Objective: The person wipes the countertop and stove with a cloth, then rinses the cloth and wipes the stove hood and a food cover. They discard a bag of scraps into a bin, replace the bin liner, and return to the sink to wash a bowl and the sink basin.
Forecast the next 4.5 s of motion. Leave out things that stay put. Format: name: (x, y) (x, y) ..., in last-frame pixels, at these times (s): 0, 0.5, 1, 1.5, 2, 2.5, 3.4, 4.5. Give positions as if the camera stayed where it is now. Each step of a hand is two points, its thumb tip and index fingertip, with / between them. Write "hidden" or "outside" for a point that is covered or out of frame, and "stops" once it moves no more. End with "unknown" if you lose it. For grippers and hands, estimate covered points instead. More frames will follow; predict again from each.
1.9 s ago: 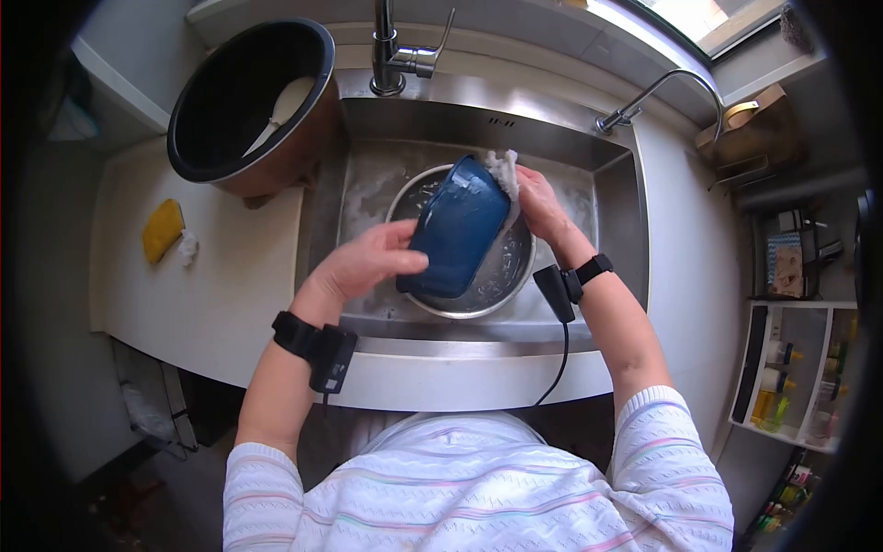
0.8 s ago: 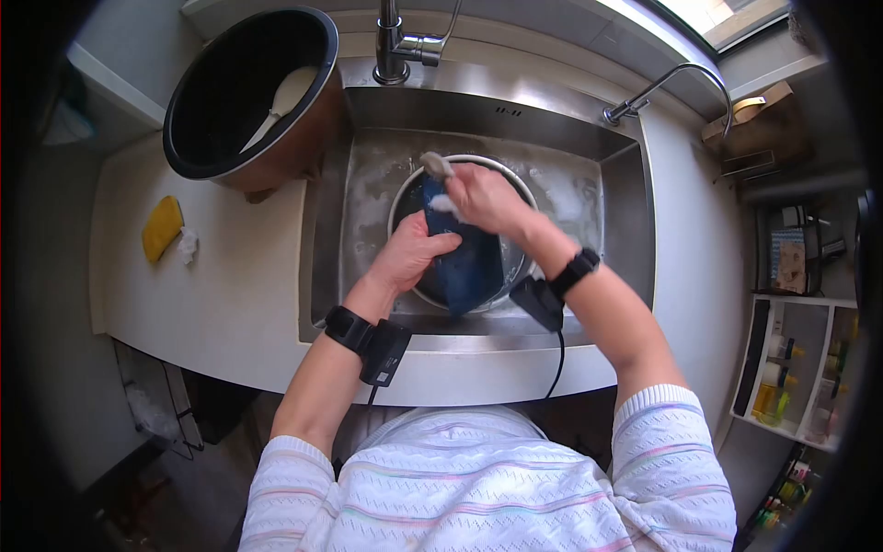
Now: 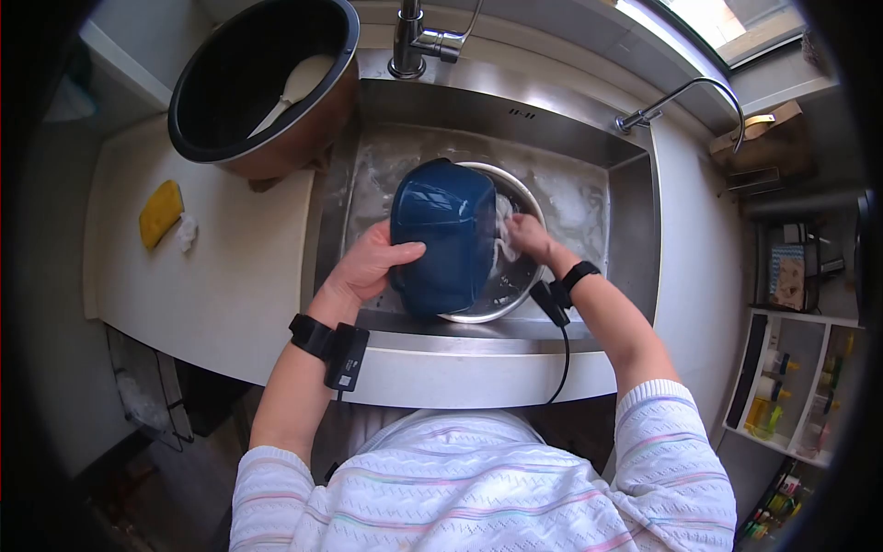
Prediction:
blue plastic basin: (444, 236) (428, 228) (432, 237) (434, 241) (438, 236) (484, 250) (496, 191) (444, 223)
white dishcloth: (505, 226) (485, 218) (495, 227) (501, 234) (481, 237) (508, 185) (576, 238) (476, 215)
left hand: (425, 248)/(437, 226) (382, 200)/(398, 202) (378, 204)/(392, 207) (390, 208)/(402, 210) (400, 209)/(415, 210) (462, 235)/(461, 251) (408, 184)/(384, 178) (409, 256)/(407, 242)
right hand: (501, 222)/(498, 230) (485, 224)/(476, 221) (495, 255)/(493, 254) (500, 246)/(499, 244) (475, 245)/(468, 227) (500, 176)/(500, 189) (565, 213)/(560, 203) (484, 209)/(484, 208)

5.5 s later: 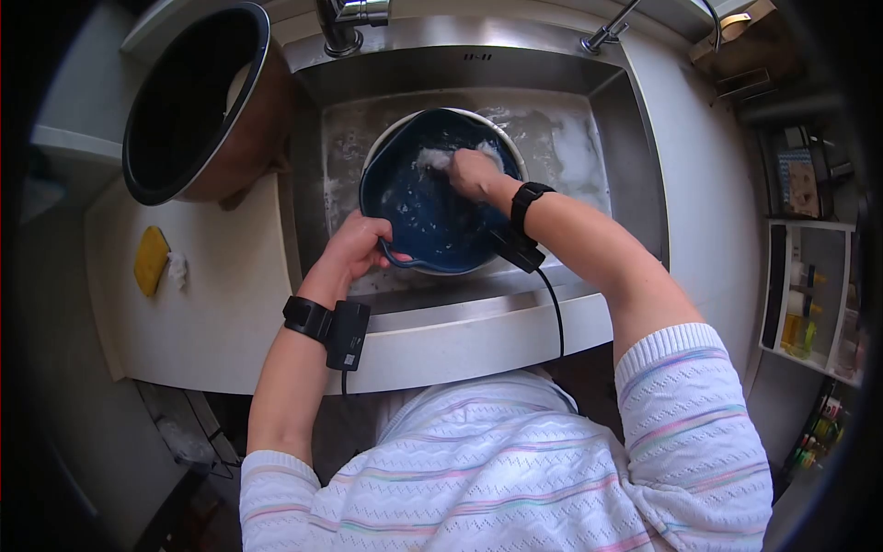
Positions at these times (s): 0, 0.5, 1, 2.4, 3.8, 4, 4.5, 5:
blue plastic basin: (433, 193) (425, 178) (435, 181) (432, 186) (479, 140) (469, 181) (414, 247) (353, 318)
white dishcloth: (450, 159) (394, 212) (444, 217) (460, 160) (506, 222) (505, 225) (536, 213) hidden
left hand: (391, 234)/(399, 222) (378, 228)/(387, 214) (391, 180)/(381, 190) (390, 216)/(398, 210) (319, 235)/(310, 155) (312, 244)/(304, 196) (302, 272)/(312, 235) (241, 325)/(215, 297)
right hand: (448, 172)/(457, 176) (386, 221)/(387, 240) (448, 250)/(441, 244) (460, 195)/(454, 183) (505, 231)/(501, 217) (501, 237)/(496, 224) (553, 210)/(542, 186) (494, 235)/(487, 223)

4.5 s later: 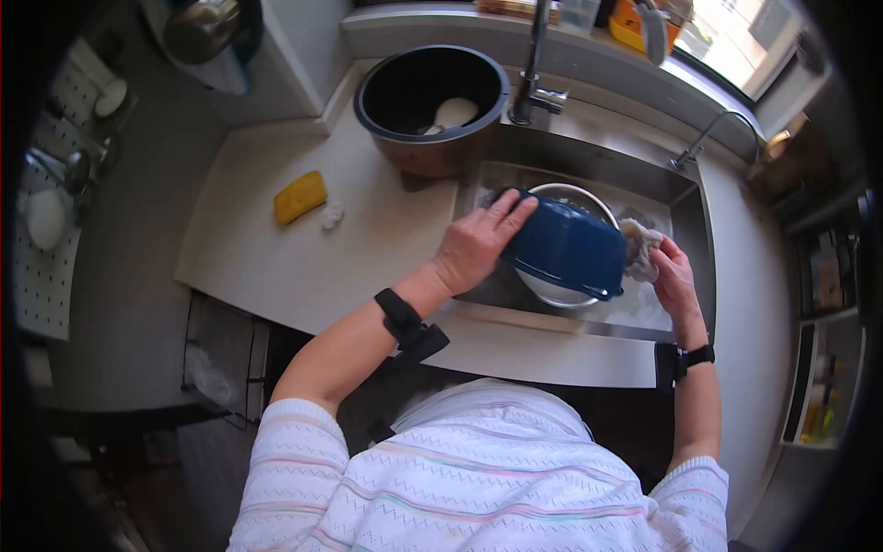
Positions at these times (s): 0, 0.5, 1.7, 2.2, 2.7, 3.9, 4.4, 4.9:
blue plastic basin: (566, 248) (535, 266) (196, 294) (195, 352) stops
white dishcloth: (639, 250) hidden (594, 277) (590, 274) (577, 248) (574, 243) (573, 242) (580, 234)
left hand: (493, 234)/(531, 201) (456, 235)/(470, 197) (169, 354)/(163, 349) (212, 403)/(180, 392) (252, 413)/(250, 405) (569, 229)/(568, 239) (566, 231)/(577, 231) (573, 205)/(588, 220)
right hand: (650, 247)/(644, 234) (602, 272)/(598, 265) (593, 269)/(588, 265) (589, 269)/(585, 265) (581, 252)/(579, 245) (586, 246)/(577, 241) (588, 255)/(576, 228) (580, 217)/(575, 222)

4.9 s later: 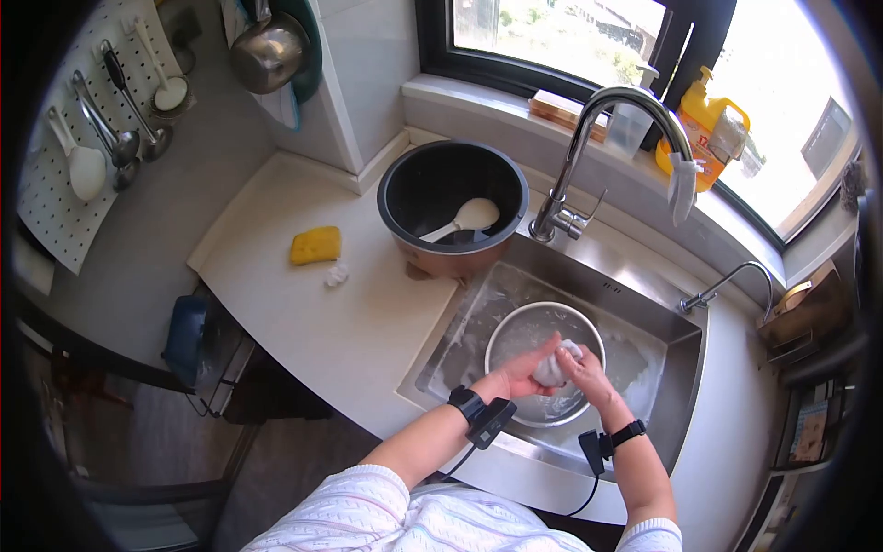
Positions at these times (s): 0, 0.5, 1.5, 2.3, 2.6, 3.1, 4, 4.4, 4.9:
white dishcloth: (555, 366) (550, 386) hidden (417, 312) (335, 249) outside (411, 27) (431, 49) (455, 75)
left hand: (556, 339)/(567, 355) (559, 395)/(564, 385) (538, 391)/(538, 386) (397, 273)/(400, 273) (324, 249)/(328, 243) (292, 247)/(289, 232) stops
right hand: (559, 351)/(557, 351) (561, 393)/(547, 359) (532, 405)/(538, 402) (457, 333)/(472, 328) (377, 238)/(393, 226) outside (400, 16)/(406, 23) (422, 66)/(422, 60) (457, 81)/(468, 83)

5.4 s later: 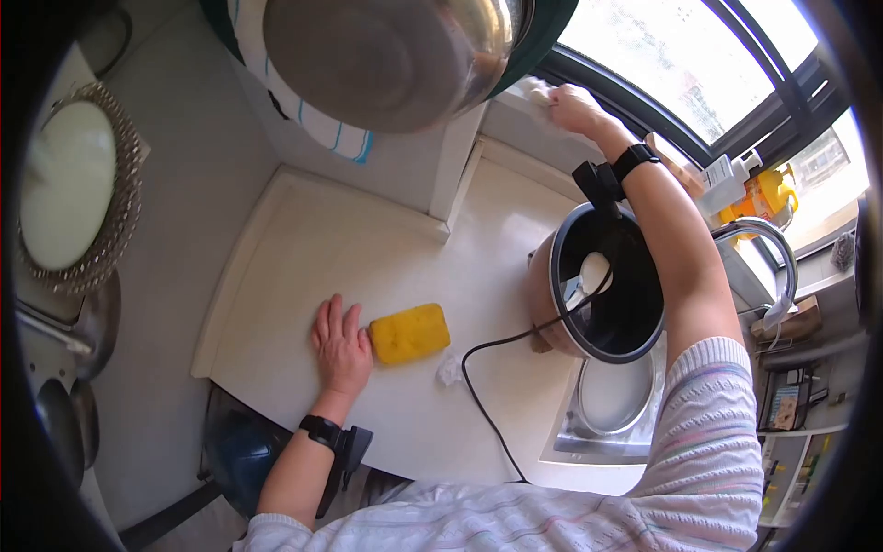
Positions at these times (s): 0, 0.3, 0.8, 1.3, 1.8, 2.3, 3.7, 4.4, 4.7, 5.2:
white dishcloth: (537, 95) (489, 162) (454, 270) (449, 354) (488, 261) hidden (528, 358) stops
round steel bowl: (615, 391) (615, 391) (615, 391) (615, 391) (615, 391) (615, 391) (637, 393) (692, 410) (704, 416) (684, 408)
yellow sponge: (408, 334) (408, 334) (408, 334) (329, 327) stops
left hand: (359, 334)/(356, 309) (360, 332)/(354, 310) (373, 331)/(360, 307) (364, 350)/(356, 324) (488, 279)/(493, 256) (509, 277)/(521, 263) (606, 381)/(603, 376) (673, 398)/(670, 393) (691, 403)/(689, 401) (669, 392)/(669, 388)
right hand: (553, 109)/(551, 109) (505, 149)/(504, 147) (474, 283)/(468, 278) (464, 439)/(449, 409) (602, 477)/(601, 465) (658, 441)/(656, 435) (668, 394)/(664, 396) (719, 412)/(714, 413) (727, 419)/(725, 421) (707, 411)/(705, 415)

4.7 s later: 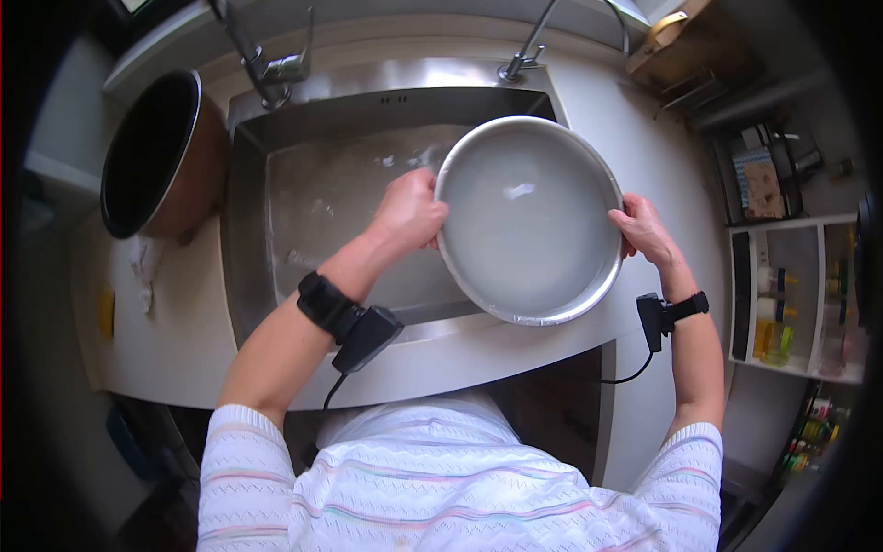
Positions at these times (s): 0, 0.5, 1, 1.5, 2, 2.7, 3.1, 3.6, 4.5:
round steel bowl: (528, 221) (484, 218) (432, 221) (517, 194) (615, 193) (452, 193) (402, 197) stops
left hand: (440, 207)/(441, 204) (398, 204)/(403, 199) (354, 218)/(357, 213) (431, 187)/(434, 188) (530, 186)/(534, 188) (371, 182)/(379, 173) (328, 196)/(334, 185) (323, 191)/(348, 202) (349, 230)/(352, 222)
right hand: (616, 213)/(615, 218) (565, 210)/(569, 218) (505, 209)/(509, 214) (602, 184)/(604, 194) (676, 194)/(676, 203) (532, 183)/(534, 191) (473, 186)/(478, 191) (483, 173)/(478, 188) (463, 209)/(465, 214)

